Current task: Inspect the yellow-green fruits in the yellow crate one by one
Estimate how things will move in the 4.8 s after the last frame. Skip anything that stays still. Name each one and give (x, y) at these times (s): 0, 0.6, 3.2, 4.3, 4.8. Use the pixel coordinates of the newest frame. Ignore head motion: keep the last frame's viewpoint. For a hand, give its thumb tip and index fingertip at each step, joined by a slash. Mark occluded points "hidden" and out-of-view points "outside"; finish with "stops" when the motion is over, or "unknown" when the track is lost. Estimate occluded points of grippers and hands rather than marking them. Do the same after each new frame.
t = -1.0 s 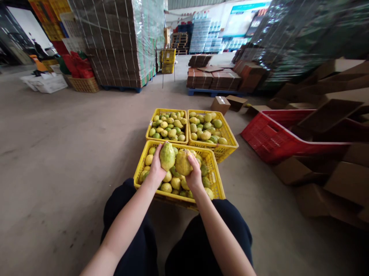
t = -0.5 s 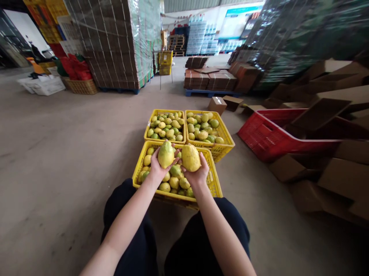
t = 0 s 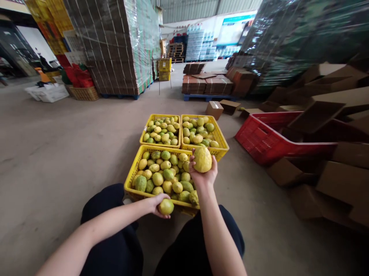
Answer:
ridged oblong yellow fruit: hidden hidden (161, 146) (121, 147) (133, 148)
smooth pale green fruit: hidden hidden hidden (169, 174) (163, 148)
left hand: (173, 197)/(173, 200) (164, 144)/(164, 146) (152, 145)/(158, 144) (113, 142)/(118, 138) (124, 142)/(131, 139)

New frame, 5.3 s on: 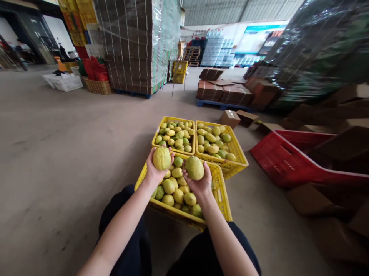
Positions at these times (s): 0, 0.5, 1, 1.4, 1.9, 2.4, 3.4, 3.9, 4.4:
ridged oblong yellow fruit: (162, 159) (169, 163) (171, 164) (170, 164) (170, 165) (172, 165) (176, 167) (177, 171) (207, 171)
smooth pale green fruit: (194, 168) (192, 167) (193, 165) (189, 165) (189, 166) (190, 167) (190, 166) (184, 162) (176, 161)
left hand: (156, 147)/(165, 144) (164, 154)/(172, 149) (166, 154)/(172, 149) (166, 155)/(171, 150) (166, 155)/(171, 150) (168, 155)/(172, 150) (170, 156)/(177, 153) (174, 159)/(179, 154) (167, 152)/(173, 152)
right hand: (200, 159)/(189, 159) (201, 159)/(189, 157) (201, 163)/(194, 157) (194, 164)/(192, 157) (195, 162)/(190, 158) (202, 160)/(191, 158) (192, 161)/(193, 157) (176, 177)/(182, 162) (199, 175)/(208, 162)

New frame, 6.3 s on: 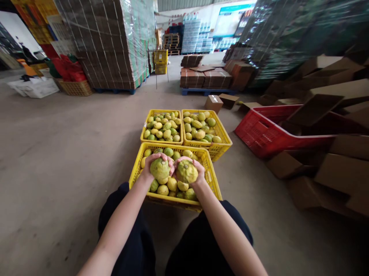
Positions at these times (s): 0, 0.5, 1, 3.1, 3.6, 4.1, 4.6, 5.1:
ridged oblong yellow fruit: (187, 171) (186, 166) (187, 157) hidden hidden hidden hidden hidden
smooth pale green fruit: (160, 169) (161, 162) (164, 152) (140, 152) (167, 176) hidden hidden hidden
left hand: (159, 155)/(160, 161) (158, 147)/(162, 150) (158, 146)/(164, 141) (134, 148)/(136, 144) (165, 165)/(167, 168) (192, 120)/(193, 124) (162, 174)/(158, 173) (169, 182)/(163, 174)
right hand: (192, 161)/(179, 162) (189, 154)/(181, 154) (193, 149)/(184, 146) (181, 156)/(178, 157) (188, 155)/(185, 155) (201, 150)/(198, 152) (195, 153)/(193, 156) (188, 156)/(186, 158)

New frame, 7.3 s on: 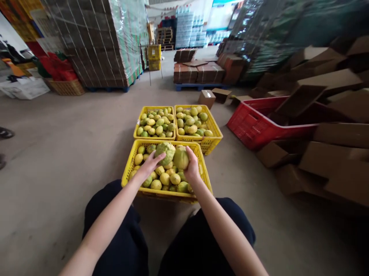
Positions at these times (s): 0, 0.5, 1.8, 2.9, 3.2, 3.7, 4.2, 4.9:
smooth round yellow fruit: (181, 158) (181, 156) (172, 151) (155, 146) (151, 145) (155, 153) (155, 150) (161, 157)
large bumpy green fruit: (165, 153) (163, 153) (161, 157) (159, 161) (186, 150) (175, 158) (174, 153) (182, 149)
left hand: (166, 154)/(165, 151) (154, 141)/(157, 142) (151, 149)/(159, 147) unknown
right hand: (185, 147)/(181, 148) (188, 146)/(178, 146) (166, 145)/(165, 143) (148, 173)/(159, 149) (190, 147)/(184, 139) (182, 145)/(174, 146) (179, 142)/(175, 142) (188, 140)/(183, 139)

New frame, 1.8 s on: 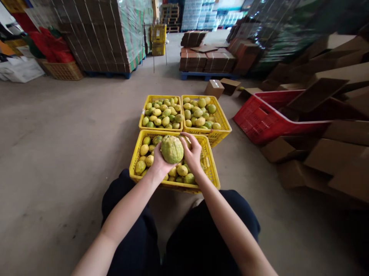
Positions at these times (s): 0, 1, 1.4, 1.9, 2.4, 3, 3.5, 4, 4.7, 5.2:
smooth round yellow fruit: (186, 143) (167, 138) (162, 136) (168, 146) (166, 142) (171, 149) (165, 130) (160, 114) stops
large bumpy green fruit: (172, 150) (174, 153) (203, 143) (190, 151) (187, 146) (195, 141) (213, 137) (216, 138) (187, 160) (218, 113)
right hand: (182, 137)/(179, 135) (165, 167)/(176, 142) (212, 141)/(203, 132) (202, 138)/(191, 138) (196, 135)/(190, 135) (203, 133)/(197, 132) (225, 131)/(219, 128) (228, 130)/(223, 129) (190, 151)/(188, 154) unknown

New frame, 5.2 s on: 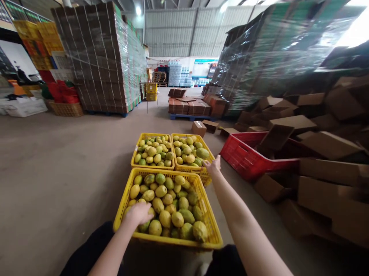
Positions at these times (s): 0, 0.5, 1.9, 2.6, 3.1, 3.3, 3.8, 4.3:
small yellow fruit: hidden hidden (161, 194) (143, 178) (146, 176) (151, 181) (151, 184) (150, 185)
rough green fruit: hidden hidden hidden (185, 213) (182, 171) (181, 177) (166, 183) (165, 184)

